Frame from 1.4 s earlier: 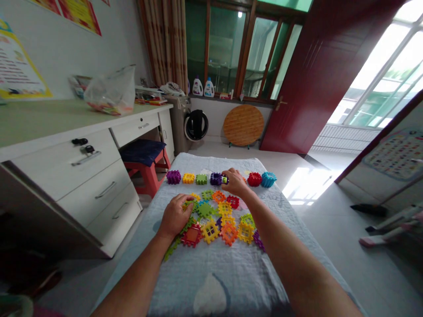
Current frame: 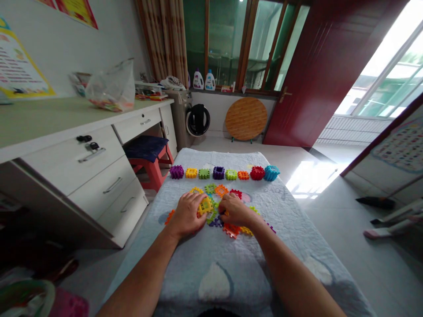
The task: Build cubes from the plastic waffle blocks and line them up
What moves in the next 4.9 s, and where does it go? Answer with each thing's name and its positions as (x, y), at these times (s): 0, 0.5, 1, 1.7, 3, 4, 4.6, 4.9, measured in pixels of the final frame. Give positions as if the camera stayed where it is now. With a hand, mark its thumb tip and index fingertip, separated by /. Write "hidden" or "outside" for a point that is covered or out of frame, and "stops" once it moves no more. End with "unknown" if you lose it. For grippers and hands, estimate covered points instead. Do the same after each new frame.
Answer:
purple waffle tile: (271, 229) (271, 229) (266, 228) (235, 196) hidden (233, 202) stops
yellow window waffle tile: (206, 206) (213, 212) (213, 212) (213, 212) (213, 212) (212, 205) (220, 208) (219, 208)
dark purple waffle tile: (217, 221) (227, 199) (228, 200) hidden hidden hidden hidden hidden
left hand: (206, 213)/(210, 198) (198, 199)/(199, 194) (192, 195)/(190, 192) (190, 188)/(194, 188) (187, 201)/(192, 191) (209, 211)/(214, 195) (215, 216)/(219, 199) (219, 217)/(216, 200)
right hand: (223, 217)/(221, 216) (232, 198)/(231, 197) (265, 237)/(261, 218) (234, 202)/(232, 193) (215, 225)/(214, 211) (235, 197)/(235, 186) (249, 191)/(248, 184) (250, 191)/(248, 184)

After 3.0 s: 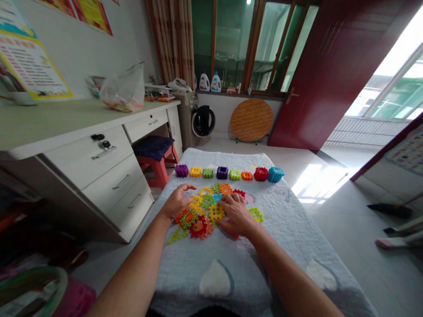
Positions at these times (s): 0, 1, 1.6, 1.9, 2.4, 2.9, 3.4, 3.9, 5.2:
yellow window waffle tile: (215, 212) (214, 202) (222, 206) (221, 206) (212, 188) (199, 167) stops
left hand: (190, 199)/(196, 189) (211, 209)/(216, 194) (218, 215)/(222, 199) (221, 216)/(219, 200) (211, 197)/(210, 185) (196, 175)/(197, 167) (195, 177)/(197, 167) (205, 192)/(210, 188) (202, 205)/(206, 206)
right hand: (217, 223)/(217, 210) (238, 196)/(237, 185) (252, 192)/(251, 184) (253, 192)/(251, 184) (257, 192)/(255, 185) (258, 192)/(257, 186) (258, 192)/(256, 186) (256, 192)/(254, 187) (254, 194)/(252, 188)

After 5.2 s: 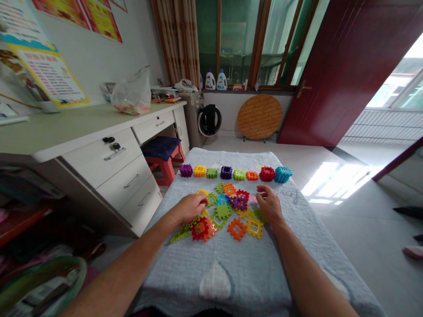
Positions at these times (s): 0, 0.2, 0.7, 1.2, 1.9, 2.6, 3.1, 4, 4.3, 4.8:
yellow waffle tile: (202, 214) (202, 214) (202, 214) (202, 214) (202, 214) (201, 215) (202, 212) (199, 209) (198, 203) (200, 194)
left hand: (204, 206)/(208, 207) (201, 207)/(208, 204) (197, 211)/(200, 209) (200, 199)/(208, 189) (197, 214)/(203, 210) (199, 211)/(205, 211) (198, 207)/(204, 209) (194, 217)/(204, 206) (195, 211)/(202, 199) (203, 203)/(199, 190)

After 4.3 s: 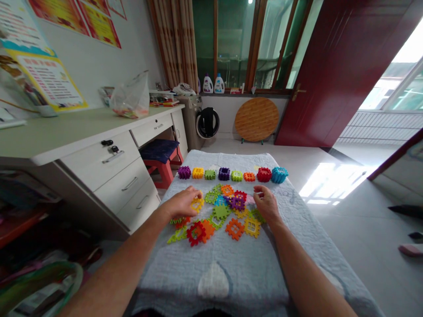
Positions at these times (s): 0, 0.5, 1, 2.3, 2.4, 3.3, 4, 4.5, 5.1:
purple waffle tile: (237, 203) (237, 203) (237, 203) (237, 203) (237, 203) (256, 192) (252, 196) (255, 197) (247, 195)
yellow waffle tile: (197, 204) (199, 195) (197, 196) (199, 170) stops
left hand: (194, 212)/(201, 200) (201, 204)/(198, 191) (196, 204)/(196, 192) (196, 176)/(200, 165) (196, 176)/(200, 164) (222, 194)/(229, 190) (214, 201)/(217, 192) (204, 193)/(209, 190) (218, 190)/(219, 185)
right hand: (256, 196)/(254, 189) (256, 195)/(254, 189) (256, 196)/(254, 190) (251, 196)/(249, 190) (244, 200)/(244, 189) (262, 195)/(258, 190) (253, 204)/(250, 197) (257, 201)/(255, 198) (250, 198)/(248, 194)

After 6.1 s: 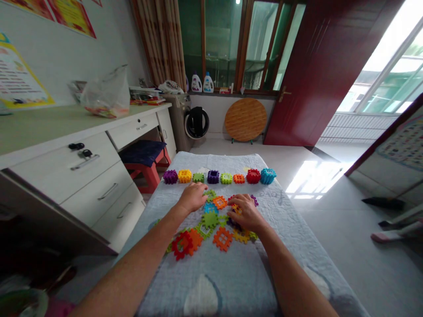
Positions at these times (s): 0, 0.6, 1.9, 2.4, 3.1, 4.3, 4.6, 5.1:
solid green waffle tile: (210, 219) (210, 219) (210, 219) (210, 219) (210, 219) (208, 217) (202, 191) (202, 194)
green window waffle tile: (210, 195) (205, 189) (201, 195) (201, 195) (201, 195) (201, 195) hidden hidden
left hand: (205, 197)/(208, 191) (201, 197)/(208, 184) (190, 204)/(191, 202) (187, 203)/(187, 192) (198, 201)/(204, 191) (209, 226)/(212, 212) (200, 199)/(205, 187) (198, 202)/(205, 190)

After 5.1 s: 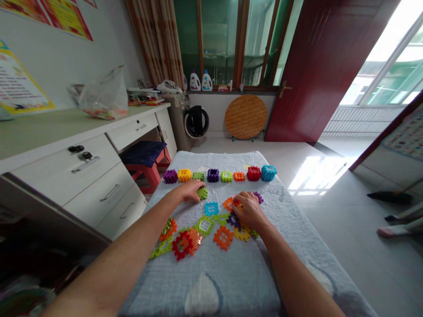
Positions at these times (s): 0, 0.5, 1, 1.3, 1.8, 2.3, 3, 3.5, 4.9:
solid green waffle tile: (202, 193) (204, 191) (204, 191) (203, 192) (200, 193) (198, 193) (196, 175) stops
green cutout waffle tile: (160, 227) (160, 227) (160, 227) (160, 227) (160, 227) (160, 227) (160, 227) (160, 227) (170, 212)
left hand: (198, 201)/(206, 189) (202, 200)/(207, 189) (201, 200)/(207, 188) (200, 201)/(206, 189) (189, 196)/(190, 185) (183, 192)/(185, 188) (179, 193)/(181, 189) (176, 191)/(178, 187) (176, 190)/(179, 189)
right hand: (234, 206)/(234, 206) (234, 206)/(234, 206) (234, 205)/(234, 205) (234, 205)/(234, 205) (233, 206)/(232, 203) (198, 203)/(197, 186) (197, 184)/(197, 171) (197, 178)/(196, 167) (180, 210)/(180, 212)

